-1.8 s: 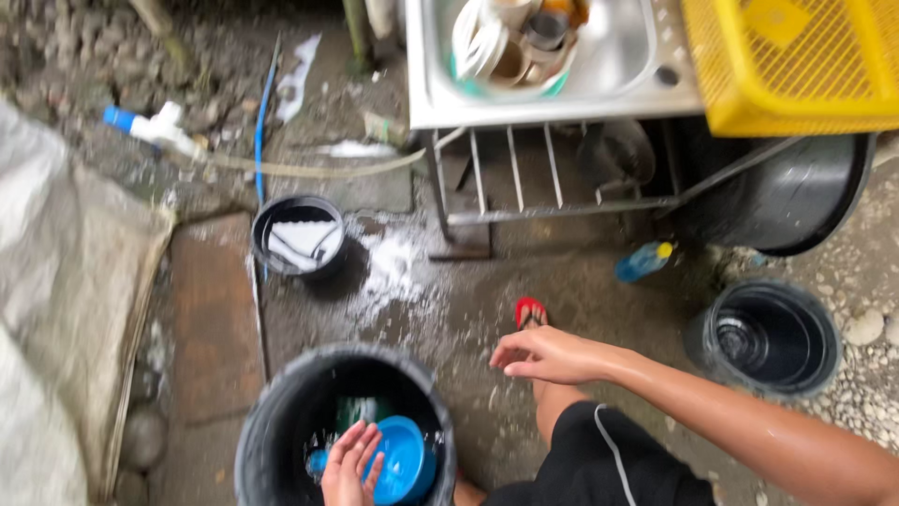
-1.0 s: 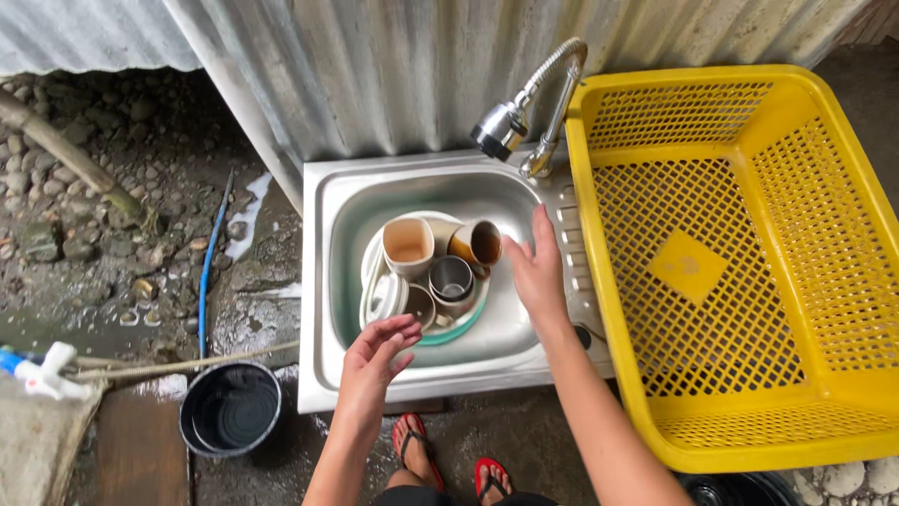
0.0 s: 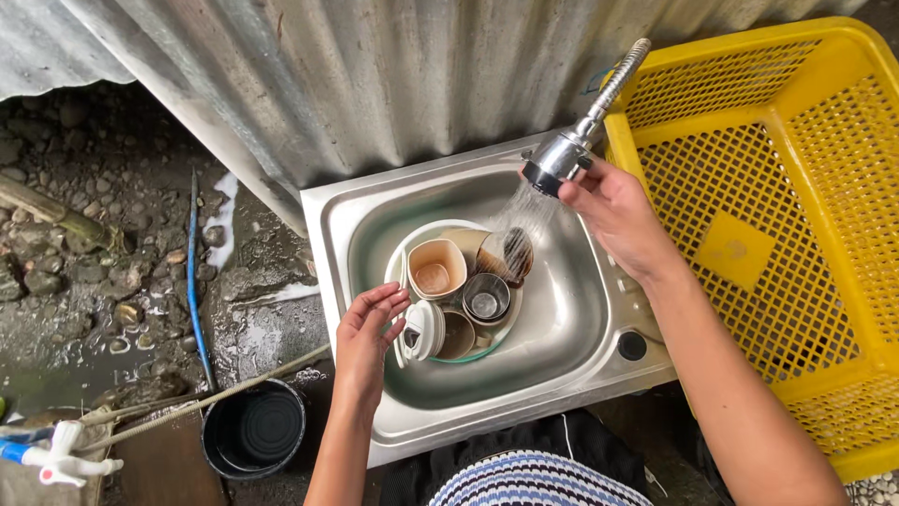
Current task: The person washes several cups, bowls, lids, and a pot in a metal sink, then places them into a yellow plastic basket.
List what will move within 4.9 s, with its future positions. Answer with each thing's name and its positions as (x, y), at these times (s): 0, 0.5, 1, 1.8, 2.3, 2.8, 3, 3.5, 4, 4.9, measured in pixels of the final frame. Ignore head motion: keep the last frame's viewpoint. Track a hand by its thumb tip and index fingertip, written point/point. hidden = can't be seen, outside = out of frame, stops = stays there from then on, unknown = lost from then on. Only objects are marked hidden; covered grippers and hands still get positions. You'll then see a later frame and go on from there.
chrome faucet with spray head: (556, 162) (537, 154) (545, 164) stops
white square cup with leaf print: (435, 270) (435, 270) (431, 279) (464, 229) (463, 243) (457, 247) (459, 247) (455, 248) (455, 263) (454, 232)
left hand: (385, 299)/(394, 287) (401, 302)/(409, 289) (440, 317)/(399, 254) (424, 198)/(448, 199) (423, 206)/(450, 212) (423, 212)/(449, 224) (432, 207)/(458, 224) (422, 210)/(449, 223) (414, 228)/(439, 231) (495, 246)/(421, 200)
right hand: (579, 181)/(559, 164) (539, 192)/(531, 168) (449, 322)/(451, 311) (447, 270)/(437, 251) (444, 277)/(435, 258) (436, 286)/(421, 243) (453, 289)/(439, 261) (449, 288)/(437, 266) (459, 305)/(434, 274) (486, 201)/(454, 215)

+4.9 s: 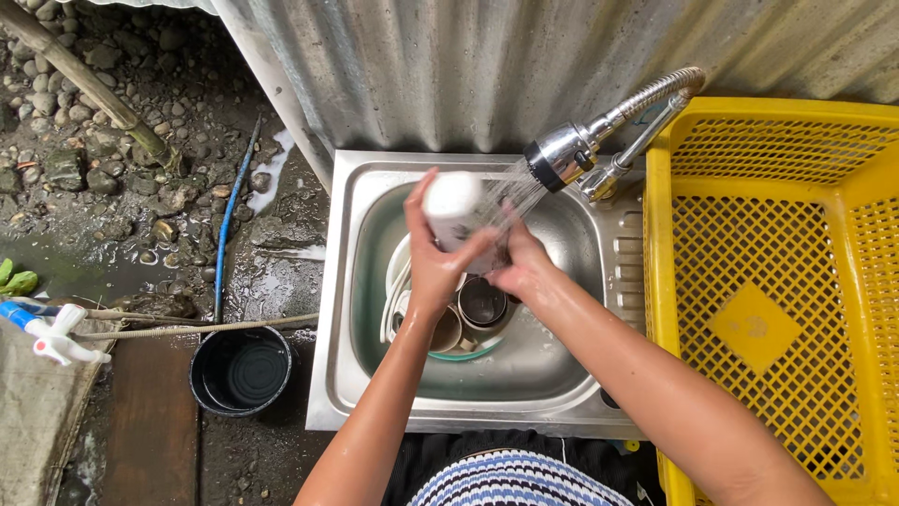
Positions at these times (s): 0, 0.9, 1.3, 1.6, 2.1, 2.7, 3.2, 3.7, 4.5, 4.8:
white square cup with leaf print: (464, 218) (466, 244) (470, 244) (473, 252) (447, 235) (455, 238) (467, 241) (479, 223) (456, 239) (483, 226)
left hand: (492, 237)/(435, 175) (430, 231)/(481, 231) (433, 235)/(472, 239) (446, 213)/(477, 227) (408, 208)/(431, 203) (430, 204)/(451, 202) (435, 210)/(454, 206) (440, 191)/(459, 193) (417, 201)/(463, 206) (450, 187)/(496, 197)
right hand: (505, 199)/(472, 205) (459, 292)/(456, 274) (459, 293)/(459, 276) (459, 289)/(452, 269) (436, 285)/(427, 243) (452, 290)/(445, 245) (441, 298)/(440, 245) (464, 272)/(452, 237) (469, 273)/(452, 240) (516, 177)/(494, 188)

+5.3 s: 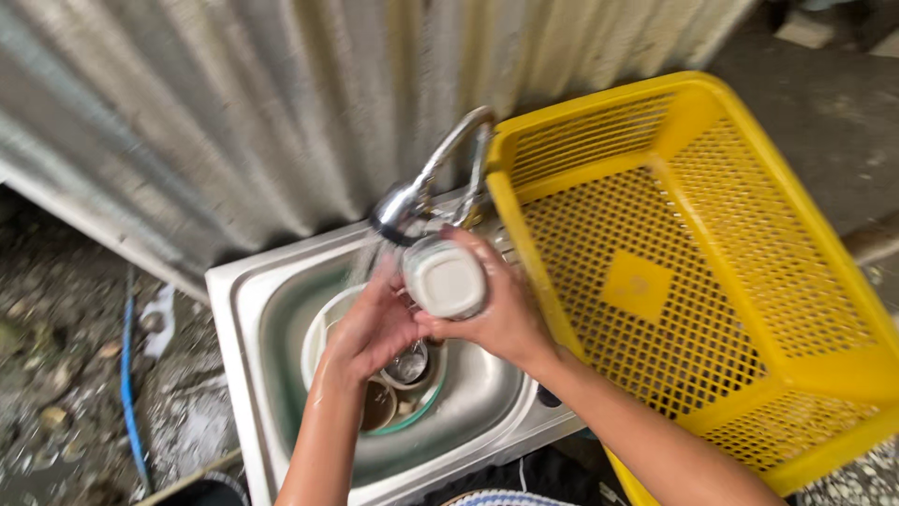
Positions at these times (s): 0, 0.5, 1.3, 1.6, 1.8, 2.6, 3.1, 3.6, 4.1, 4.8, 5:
white square cup with leaf print: (445, 277) (562, 181) (564, 201) stops
white square cup with floral print: hidden (371, 322) (354, 307) (367, 288) (392, 296) (374, 305) (380, 296) (374, 295) (386, 283) (370, 299) (362, 298)
left hand: (382, 257)/(428, 265) (377, 353)/(362, 293) (314, 291)/(326, 278) (331, 277)/(363, 271) (347, 276)/(383, 278) (336, 284)/(372, 287) (352, 274)/(343, 269) (323, 292)/(365, 278) (343, 295)/(367, 285) (336, 276)/(354, 270) (316, 291)/(342, 280)
right hand: (424, 315)/(451, 225) (531, 182)/(587, 155) (361, 345)/(340, 311) (372, 338)/(368, 309) (372, 335)/(369, 307) (388, 340)/(374, 322) (378, 254)/(382, 246) (383, 329)/(372, 305) (390, 324)/(378, 305) (383, 341)/(369, 322) (366, 343)/(349, 312)

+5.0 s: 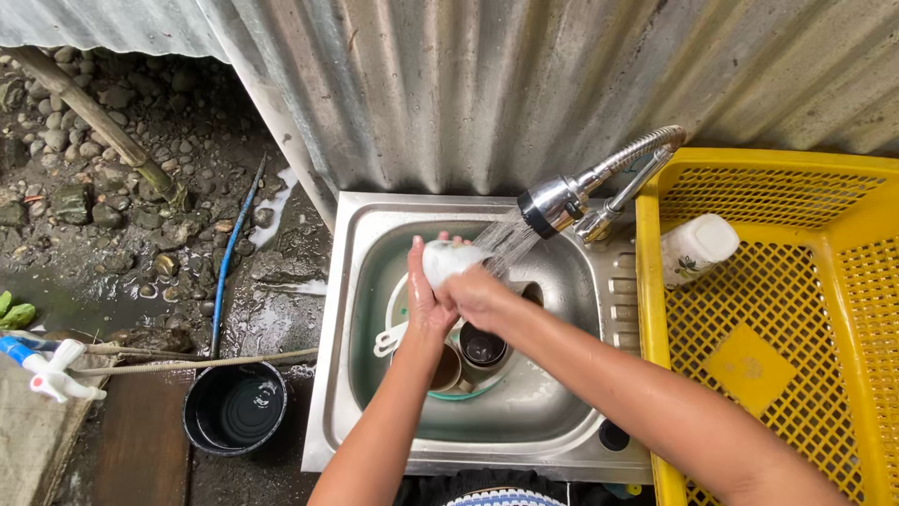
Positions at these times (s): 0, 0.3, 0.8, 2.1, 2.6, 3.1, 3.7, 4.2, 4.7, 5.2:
white square cup with floral print: (455, 266) (447, 263) (472, 266) (711, 324) stops
brown glazed mug: (531, 294) (531, 294) hidden (532, 286) (467, 278) (475, 269) (467, 287) (463, 300) (461, 288) (449, 264)
left hand: (418, 244)/(442, 243) (417, 239)/(436, 236) (435, 240)/(479, 248) (534, 321)/(534, 256) (463, 246)/(477, 258) (457, 245)/(472, 253) (451, 249)/(471, 254) (460, 260)/(471, 270) (455, 244)/(474, 250) (443, 239)/(456, 248)
right hand: (444, 309)/(436, 274) (444, 305)/(432, 263) (493, 220)/(479, 227) (506, 300)/(534, 272) (453, 312)/(475, 302) (442, 299)/(463, 303) (445, 317)/(459, 300) (441, 319)/(457, 303) (447, 312)/(461, 300) (465, 264)/(463, 261)

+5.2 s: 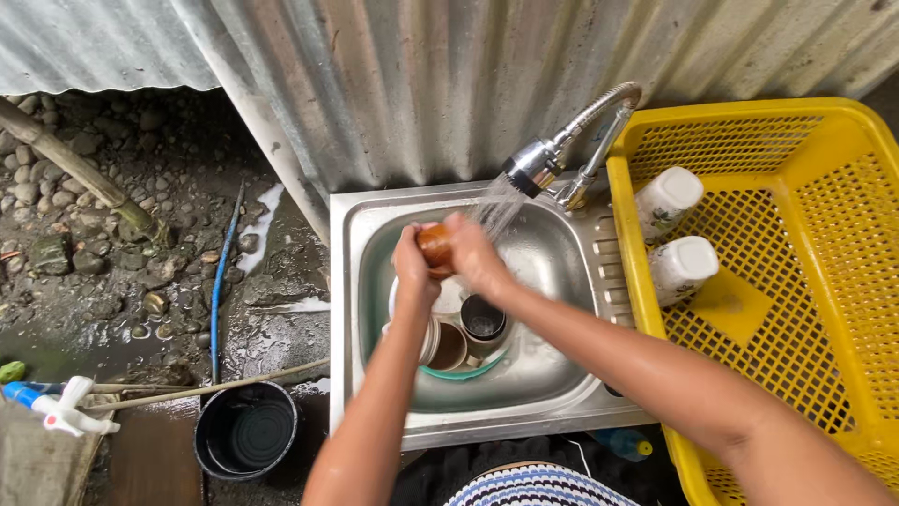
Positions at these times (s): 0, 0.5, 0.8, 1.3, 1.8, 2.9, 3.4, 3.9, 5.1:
brown glazed mug: (438, 247) (479, 240) (460, 248) (542, 255) (713, 321) (700, 330) stops
beige mug: hidden hidden hidden hidden (487, 259) (469, 233) (463, 234) (462, 261) (460, 241)
left hand: (430, 224)/(443, 231) (446, 231)/(462, 229) (445, 225)/(472, 229) (528, 210)/(550, 222) (488, 275)/(481, 231) (447, 224)/(469, 228) (445, 215)/(474, 228) (453, 233)/(469, 245) (429, 216)/(478, 227)
right hand: (453, 245)/(451, 243) (455, 257)/(460, 256) (458, 243)/(460, 241) (531, 288)/(549, 216) (686, 316)/(738, 288) (439, 256)/(452, 255) (448, 251)/(465, 249) (452, 286)/(456, 270) (473, 210)/(471, 218)

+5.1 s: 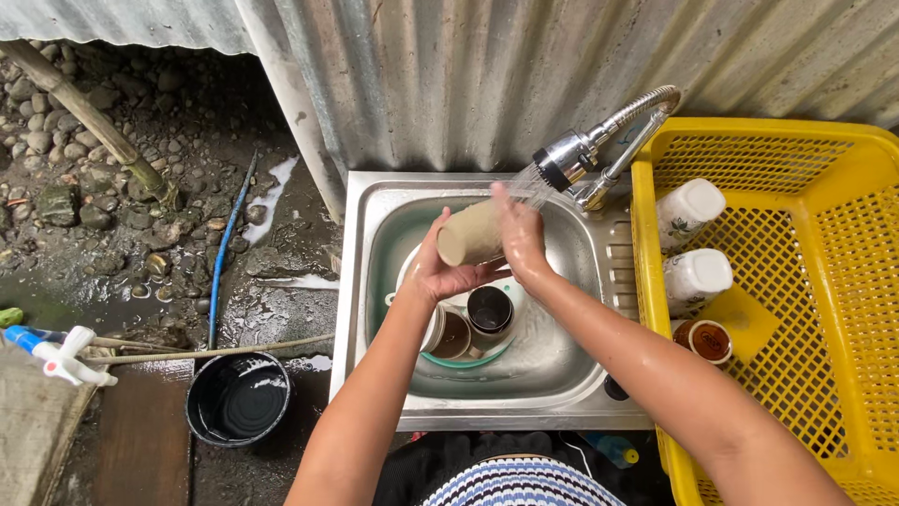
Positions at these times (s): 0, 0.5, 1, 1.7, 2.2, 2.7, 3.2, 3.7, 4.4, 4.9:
beige mug: (473, 235) (541, 227) (735, 298) (768, 324) stops
small steel cup: (489, 308) (489, 308) (489, 308) (493, 296) (486, 252) (460, 240) (483, 240) (485, 253) (502, 218) (548, 234)
left hand: (444, 207)/(492, 222) (485, 201)/(513, 221) (586, 225)/(600, 240) (371, 274)/(380, 264) (428, 273)/(442, 276) (452, 216)/(462, 218) (468, 206)/(476, 209) (462, 208)/(472, 220) (476, 255)/(471, 209) (454, 229)/(462, 240)
right hand: (489, 204)/(485, 213) (518, 250)/(548, 194) (700, 290)/(778, 283) (501, 323)/(505, 320) (496, 285)/(490, 280) (452, 270)/(451, 244) (458, 257)/(449, 227) (476, 276)/(464, 239) (485, 249)/(517, 203) (584, 197)/(541, 213)

